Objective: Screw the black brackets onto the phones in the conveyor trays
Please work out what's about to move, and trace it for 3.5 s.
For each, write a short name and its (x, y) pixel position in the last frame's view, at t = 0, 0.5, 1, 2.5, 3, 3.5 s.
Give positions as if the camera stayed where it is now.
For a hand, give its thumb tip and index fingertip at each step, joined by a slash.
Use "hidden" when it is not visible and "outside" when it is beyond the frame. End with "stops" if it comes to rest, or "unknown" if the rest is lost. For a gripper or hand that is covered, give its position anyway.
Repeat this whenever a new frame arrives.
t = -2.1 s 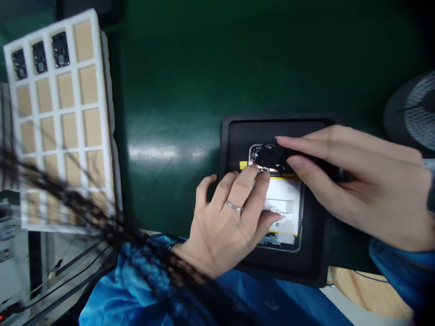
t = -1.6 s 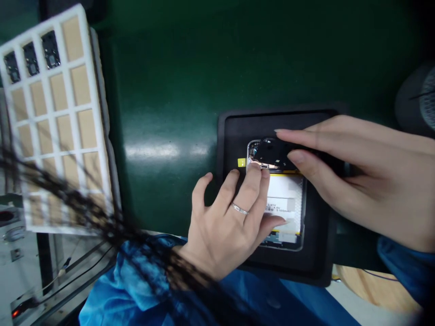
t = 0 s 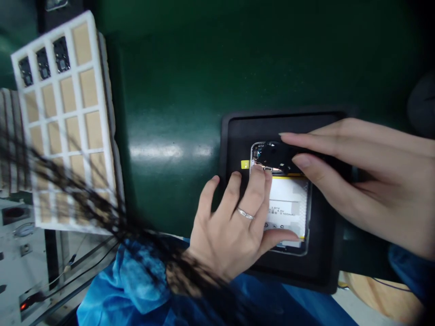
black phone bracket: (279, 155) (279, 156) (288, 187) (281, 159) stops
left hand: (300, 228)/(269, 181) (334, 256)/(270, 178) (250, 183)/(257, 190) (260, 170)/(267, 154) (260, 172)/(267, 153) (262, 169)/(268, 152)
right hand: (309, 164)/(283, 138) (308, 164)/(287, 137) (307, 205)/(353, 128) (310, 184)/(297, 157) (314, 183)/(295, 159) unknown

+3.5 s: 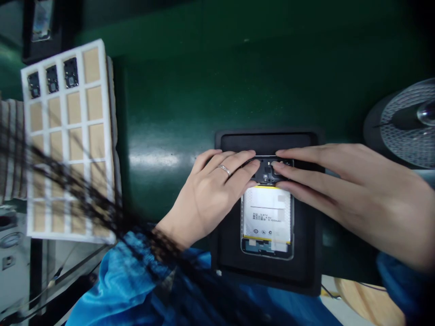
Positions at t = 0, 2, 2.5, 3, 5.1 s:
black phone bracket: (268, 171) (263, 172) (306, 150) (308, 148) (250, 179)
pale green electric screwdriver: (427, 114) (427, 114) hidden hidden (361, 182)
left hand: (252, 179)/(258, 165) (324, 245)/(301, 181) (277, 212)/(292, 171) (277, 210)/(290, 170) (317, 246)/(291, 179)

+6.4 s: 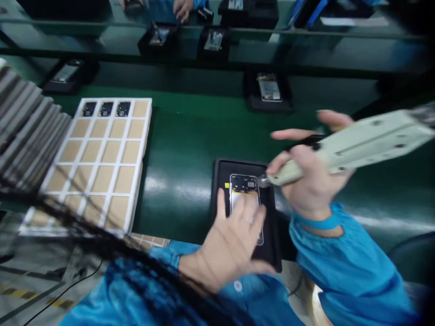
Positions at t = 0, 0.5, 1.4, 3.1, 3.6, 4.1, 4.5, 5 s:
black phone bracket: (243, 183) (216, 105) (173, 72) stops
black tray with phone: (245, 214) (213, 125) (174, 93) stops
pale green electric screwdriver: (357, 147) (373, 155) (346, 168) hidden hidden (336, 153) stops
black tray with phone: (268, 91) (268, 91) (262, 91) (244, 176) stops
black phone bracket: (123, 110) (123, 110) (123, 110) (135, 125) (124, 119) (233, 193) (267, 188) (273, 164)
left hand: (276, 269)/(265, 211) (221, 157)/(230, 148) (248, 121)/(247, 108) (135, 131)/(127, 128) (134, 113)/(128, 115) (237, 195)/(233, 192) (268, 197)/(276, 201) (247, 220)/(257, 216)
right hand: (297, 147)/(320, 117) (358, 148)/(378, 124) (341, 158)/(355, 136) unknown

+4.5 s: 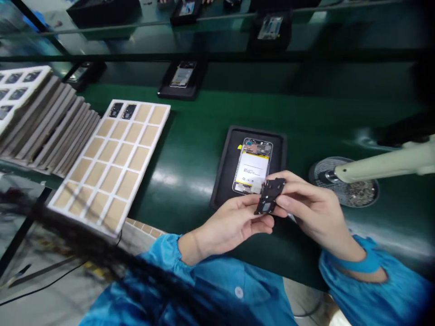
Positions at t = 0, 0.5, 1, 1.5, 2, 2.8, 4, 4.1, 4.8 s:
black tray with phone: (251, 172) (251, 178) (245, 210) stops
black phone bracket: (270, 197) (274, 163) (243, 169) (219, 164) (217, 152) (221, 150) (222, 151) (222, 150) (226, 157)
left hand: (272, 206)/(282, 212) (248, 227)/(261, 224) (249, 259)/(254, 246) (241, 205)/(244, 196) (242, 205)/(243, 189) (249, 211)/(247, 186) (253, 213)/(245, 187) (253, 212)/(245, 186) (273, 241)/(252, 189)
right hand: (279, 200)/(274, 198) (298, 170)/(290, 164) (281, 181)/(277, 176) (261, 183)/(258, 178) (263, 180)/(260, 175) (265, 182)/(264, 177) (265, 181)/(264, 177) stops

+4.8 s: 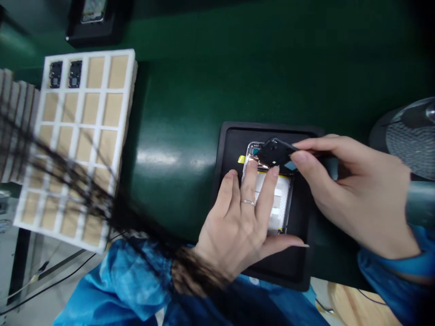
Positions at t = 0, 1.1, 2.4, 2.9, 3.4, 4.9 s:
black phone bracket: (277, 155) (269, 158) (269, 157) (267, 157) (271, 153) (276, 158)
left hand: (305, 239)/(271, 172) (258, 164)/(264, 146) (241, 154)/(262, 151) (235, 154)/(265, 148) (259, 154)/(270, 150) (266, 200)/(256, 170)
right hand: (300, 155)/(293, 148) (294, 170)/(280, 149) (288, 178)/(282, 154) (293, 178)/(283, 153) (301, 175)/(288, 152) (289, 166)/(279, 147)

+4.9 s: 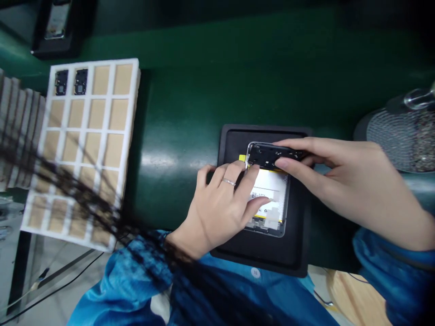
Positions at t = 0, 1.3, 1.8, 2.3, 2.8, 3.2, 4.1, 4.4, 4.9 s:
left hand: (266, 194)/(255, 167) (262, 193)/(259, 169) (262, 191)/(259, 167) (261, 194)/(260, 168) (289, 214)/(273, 169) (259, 163)/(261, 146) (255, 162)/(257, 145) (255, 161)/(257, 146) (274, 183)/(271, 156)
right hand: (285, 163)/(275, 146) (288, 168)/(288, 149) (288, 170)/(287, 151) (289, 167)/(288, 148) (289, 164)/(288, 144) (288, 157)/(279, 137) (293, 175)/(284, 149) stops

